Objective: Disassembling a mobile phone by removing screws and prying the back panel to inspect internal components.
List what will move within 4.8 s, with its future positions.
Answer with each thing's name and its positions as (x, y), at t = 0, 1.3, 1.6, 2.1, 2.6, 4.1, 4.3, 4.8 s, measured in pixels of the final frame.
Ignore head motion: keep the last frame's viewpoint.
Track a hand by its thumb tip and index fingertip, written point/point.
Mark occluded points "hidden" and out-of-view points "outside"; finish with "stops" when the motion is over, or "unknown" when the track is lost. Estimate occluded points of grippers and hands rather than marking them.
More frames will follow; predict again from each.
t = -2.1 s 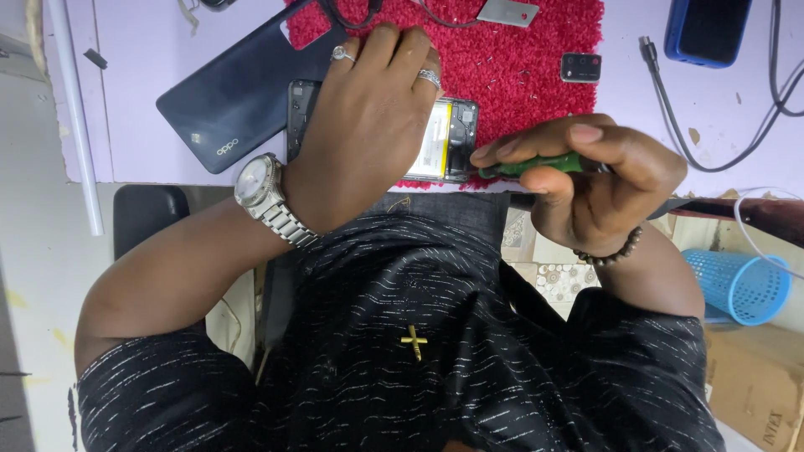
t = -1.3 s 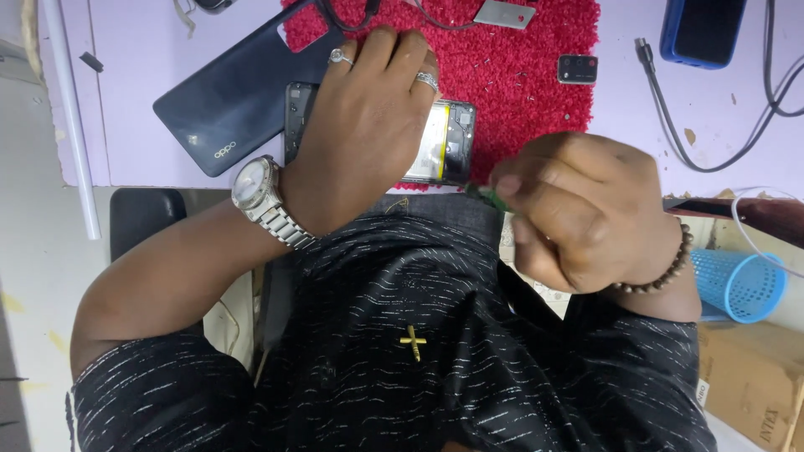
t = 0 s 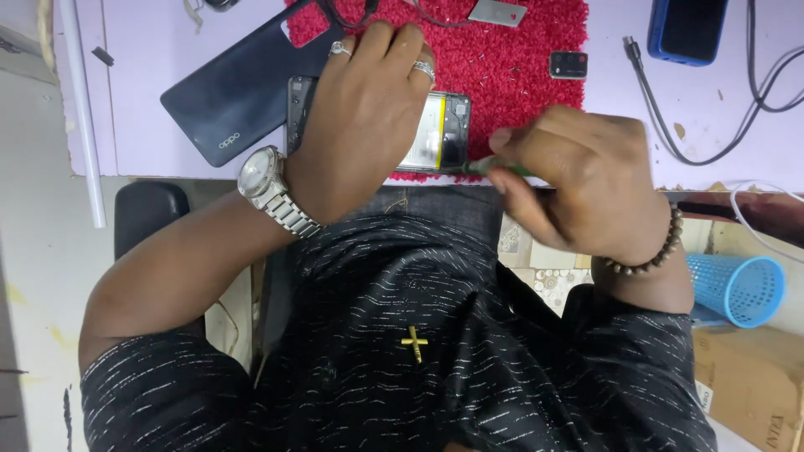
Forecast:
green precision screwdriver: (509, 167) hidden (592, 164) (571, 172) (442, 177) outside (565, 65) (527, 58)
left hand: (409, 78)/(411, 79) (411, 75)/(409, 83) (407, 76)/(408, 90) (407, 77)/(405, 93) (408, 81)/(408, 93) (406, 78)/(423, 57) (401, 86)/(407, 93) (404, 78)/(411, 86)
right hand: (493, 186)/(500, 154) (467, 162)/(478, 166) (443, 177)/(447, 170) (455, 159)/(466, 182) (455, 178)/(458, 170) (560, 2)/(547, 8) (599, 55)/(565, 45) (565, 31)/(566, 13)

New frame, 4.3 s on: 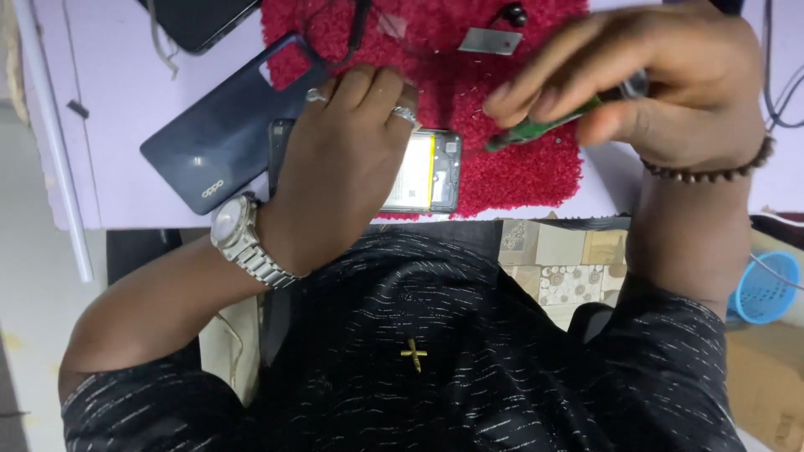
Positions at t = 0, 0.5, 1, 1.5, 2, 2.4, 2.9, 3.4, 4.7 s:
green precision screwdriver: (546, 122) (505, 115) (499, 121) (501, 141) (511, 139) (512, 135) (513, 118) (511, 132) (533, 99)
left hand: (382, 123)/(389, 130) (384, 116)/(392, 123) (387, 114)/(392, 121) (383, 113)/(388, 127) (372, 128)/(380, 142) (383, 125)/(393, 127) (390, 142)/(395, 154) (399, 153)/(400, 161) (393, 132)/(386, 163)
right hand: (582, 115)/(547, 100) (544, 93)/(546, 68) (520, 98)/(519, 94) (512, 141)/(506, 128) (492, 162)/(506, 124) (502, 144)/(504, 124) (499, 133)/(508, 92) (492, 172)/(519, 116) (547, 78)/(586, 40)

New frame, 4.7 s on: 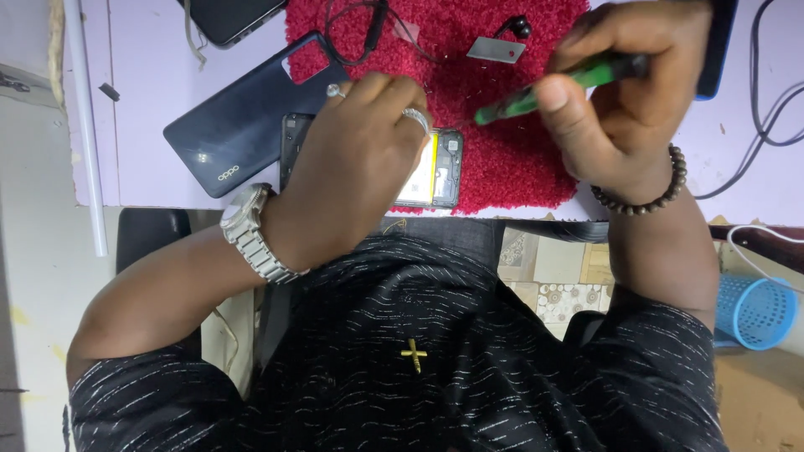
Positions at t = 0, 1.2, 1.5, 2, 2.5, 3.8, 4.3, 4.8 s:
green precision screwdriver: (538, 97) (509, 134) (511, 132) (509, 105) (494, 91) (484, 167) (487, 156) (507, 153)
left hand: (407, 126)/(399, 155) (388, 143)/(384, 174) (398, 149)/(391, 167) (400, 154)/(386, 170) (398, 155)/(386, 167) (400, 156)/(389, 165) (409, 162)/(382, 167) (409, 155)/(391, 164)
right hand: (551, 78)/(587, 45) (513, 118)/(528, 92) (500, 126)/(525, 97) (480, 99)/(525, 64) (473, 54)/(511, 91) (488, 171)/(512, 168) (493, 161)/(498, 140) (487, 174)/(501, 140)

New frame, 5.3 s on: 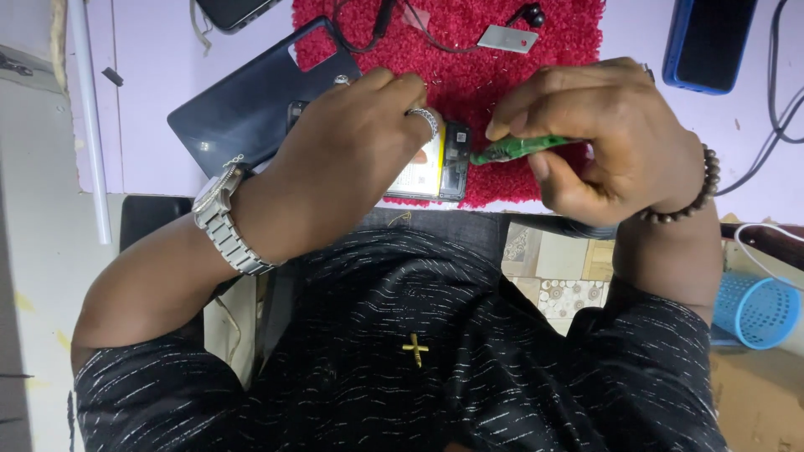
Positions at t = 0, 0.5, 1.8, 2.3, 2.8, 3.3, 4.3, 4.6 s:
green precision screwdriver: (523, 147) (521, 139) (577, 53) (529, 47) (563, 62) (549, 63) (545, 77) (548, 74)
left hand: (412, 141)/(402, 153) (409, 137)/(405, 148) (379, 59)/(356, 90) (363, 64)/(360, 96) (390, 67)/(375, 107) (382, 75)/(390, 108) (369, 66)/(382, 94) (418, 96)/(388, 89)
right hand: (523, 162)/(502, 139) (502, 156)/(518, 131) (572, 39)/(626, 24) (542, 28)/(579, 4) (578, 36)/(617, 9) (560, 38)/(604, 9) (553, 48)/(585, 31) (558, 54)/(592, 34)

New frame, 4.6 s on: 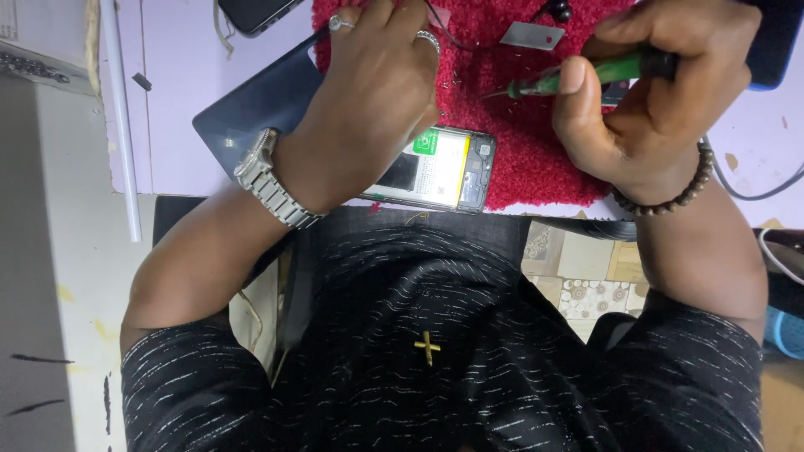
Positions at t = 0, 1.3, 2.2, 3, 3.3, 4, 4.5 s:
opened smartphone with exposed battery: (402, 159) (397, 157) (396, 156) (397, 158) (396, 163) (380, 174) (418, 100)
green precision screwdriver: (568, 78) (546, 2) hidden (561, 96) (529, 104) (506, 117) (506, 117)
left hand: (433, 99)/(403, 92) (419, 190)/(386, 149) (412, 209)/(391, 161) (413, 205)/(395, 163) (428, 217)/(387, 162) (427, 128)/(408, 100) unknown
right hand: (579, 58)/(616, 35) outside/(604, 39) (636, 34)/(646, 69) (542, 63)/(520, 36) (504, 90)/(515, 43) (418, 219)/(426, 128) (470, 182)/(447, 99)

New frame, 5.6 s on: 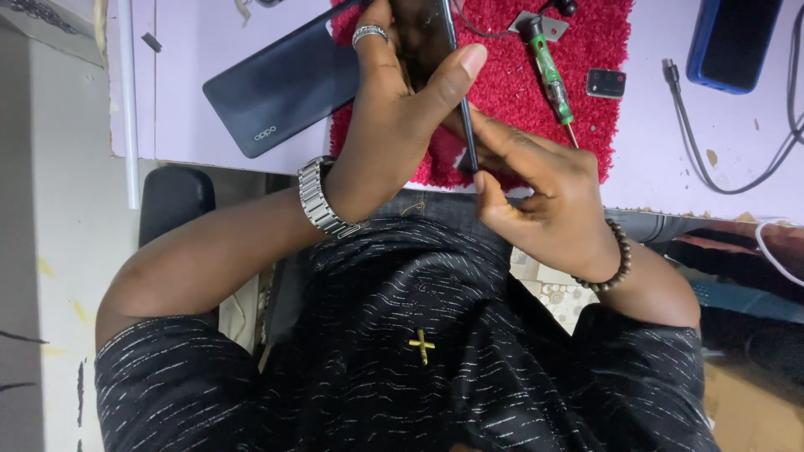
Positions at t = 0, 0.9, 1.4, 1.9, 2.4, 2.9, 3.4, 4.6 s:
opened smartphone with exposed battery: (446, 69) (444, 79) (448, 81) (447, 85) (449, 92) (456, 91) (456, 89) (465, 73)
left hand: (474, 60)/outside (471, 66)/(413, 59) (486, 91)/(422, 56) (478, 87)/(423, 46) (480, 99)/(427, 49) (504, 106)/(426, 60) (498, 106)/(423, 67) (436, 55)/outside
right hand: (481, 173)/(477, 118) (477, 173)/(471, 119) (485, 176)/(484, 128) (481, 180)/(484, 137) (478, 181)/(479, 131) (487, 176)/(493, 131) (480, 166)/(486, 130) (478, 143)/(485, 117)

